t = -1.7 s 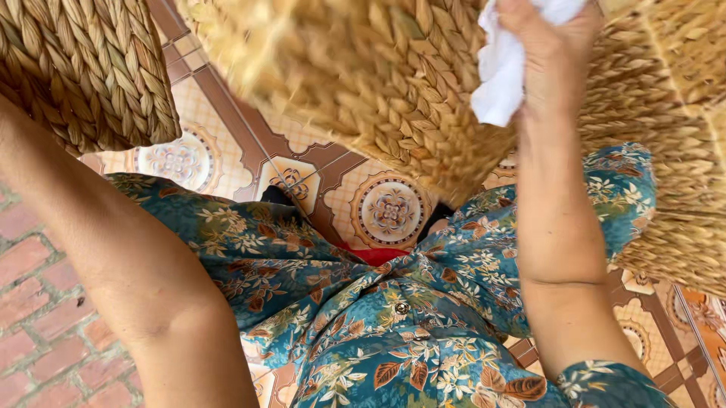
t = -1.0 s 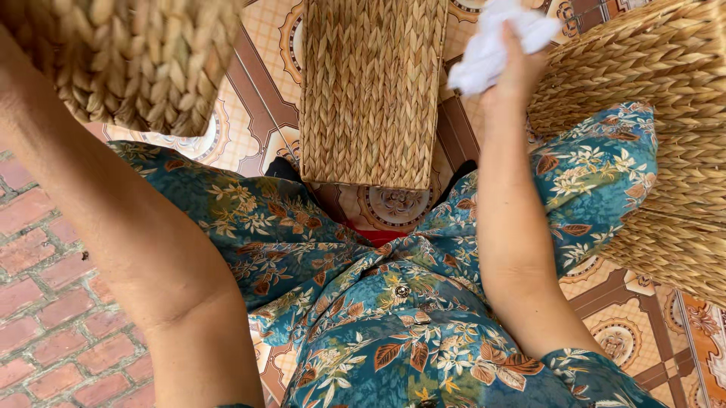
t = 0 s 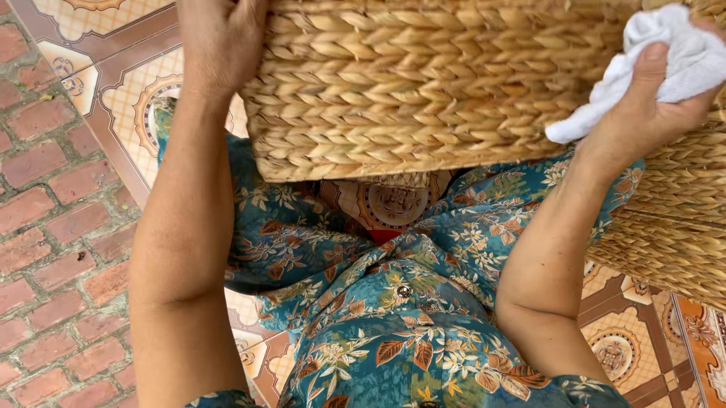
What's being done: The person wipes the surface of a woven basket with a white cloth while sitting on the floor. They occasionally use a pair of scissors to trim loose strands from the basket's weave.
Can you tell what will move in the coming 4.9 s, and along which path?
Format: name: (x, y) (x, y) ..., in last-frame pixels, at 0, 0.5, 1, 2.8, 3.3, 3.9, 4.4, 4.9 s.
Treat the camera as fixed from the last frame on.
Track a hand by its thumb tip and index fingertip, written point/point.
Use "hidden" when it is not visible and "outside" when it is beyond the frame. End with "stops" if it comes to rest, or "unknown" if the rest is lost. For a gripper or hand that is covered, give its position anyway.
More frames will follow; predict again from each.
white cloth: (647, 68) (342, 71) (576, 83) (489, 135) (323, 166) (560, 126) (590, 114) (549, 95)
rectangular woven basket: (425, 85) (426, 93) (403, 100) hidden (391, 112) (398, 106) (418, 106) (416, 105)
right hand: (635, 49)/(668, 39) (345, 100)/(332, 83) (574, 98)/(576, 57) (491, 165)/(478, 144) (331, 197)/(323, 187) (558, 128)/(586, 98) (586, 117)/(595, 78) (548, 110)/(545, 82)

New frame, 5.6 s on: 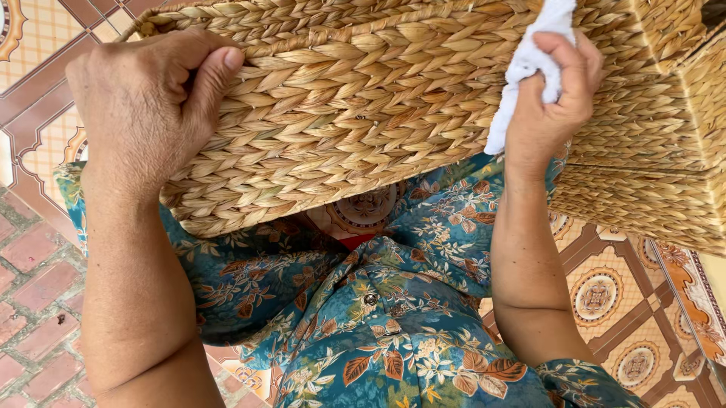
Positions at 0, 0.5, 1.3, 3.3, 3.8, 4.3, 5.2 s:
white cloth: (531, 66) (528, 80) (499, 62) (200, 213) (321, 189) (452, 134) (528, 71)
rectangular woven basket: (346, 108) (358, 105) (333, 95) hidden hidden hidden (339, 105)
left hand: (231, 51)/(218, 55) (226, 52)/(218, 56) (83, 4)/(155, 44) unknown
right hand: (534, 71)/(538, 39) (531, 69)/(551, 41) (494, 75)/(498, 45) (236, 235)/(209, 234) (332, 206)/(313, 199) (446, 152)/(436, 139) (524, 68)/(534, 35)

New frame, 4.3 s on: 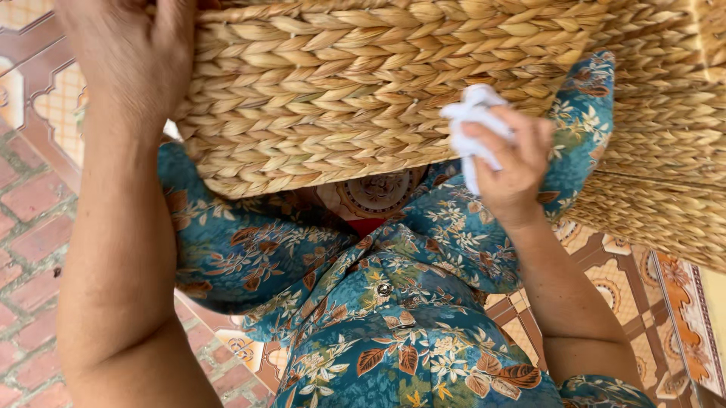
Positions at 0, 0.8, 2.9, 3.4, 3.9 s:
white cloth: (474, 127) (560, 70) (412, 95) (519, 124) (400, 153)
right hand: (466, 144)/(459, 130) (555, 68)/(571, 34) (401, 101)/(404, 83) (522, 132)/(527, 111) (405, 173)/(397, 157)

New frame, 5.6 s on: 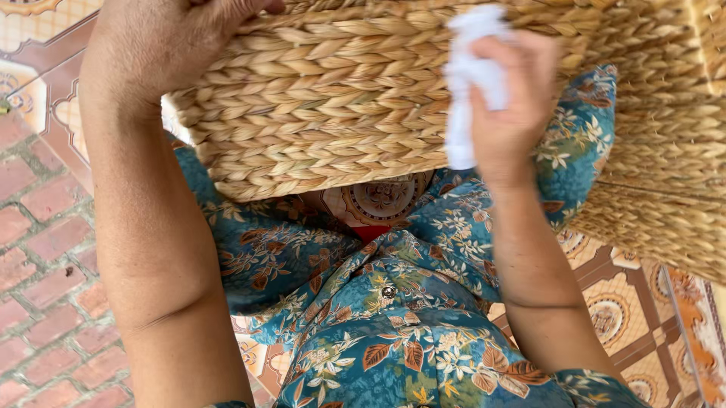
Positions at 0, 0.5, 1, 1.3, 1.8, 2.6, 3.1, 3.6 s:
white cloth: (470, 79) (261, 69) (455, 51) (478, 66) (477, 64) (472, 67) (504, 71) (631, 84)
rectangular woven basket: (374, 91) (375, 85) (376, 79) (376, 75) (375, 74) (376, 82) (367, 88) (381, 89)
right hand: (465, 77)/(475, 51) (274, 99)/(257, 77) (449, 48)/(454, 26) (487, 53)/(501, 40) (485, 53)/(498, 37) (471, 58)/(490, 40) (524, 60)/(551, 38) (682, 63)/(722, 44)

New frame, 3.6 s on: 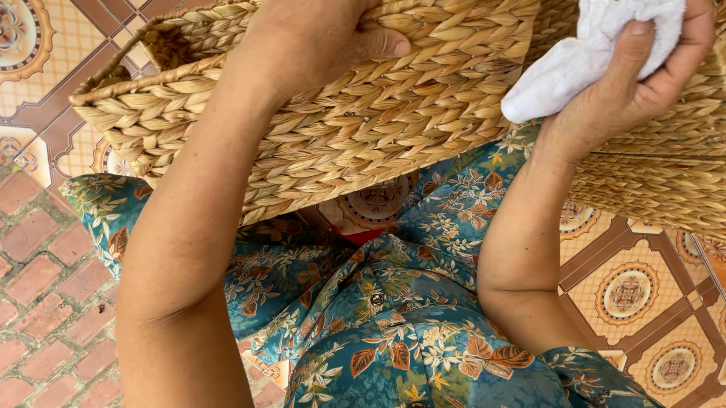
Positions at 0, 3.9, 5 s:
white cloth: (592, 54) (261, 182) (342, 168)
right hand: (640, 25)/outside (261, 204)/(242, 202) (345, 192)/(330, 188)

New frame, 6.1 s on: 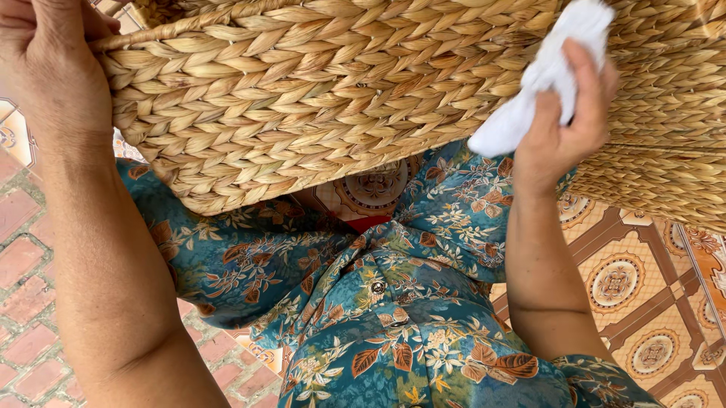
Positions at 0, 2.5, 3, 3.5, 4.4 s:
white cloth: (544, 79) (179, 154) (400, 126) (303, 158) (416, 80)
right hand: (540, 91)/(560, 49) (203, 178)/(171, 179) (380, 145)/(368, 136) (302, 187)/(287, 183) (403, 84)/(397, 78)

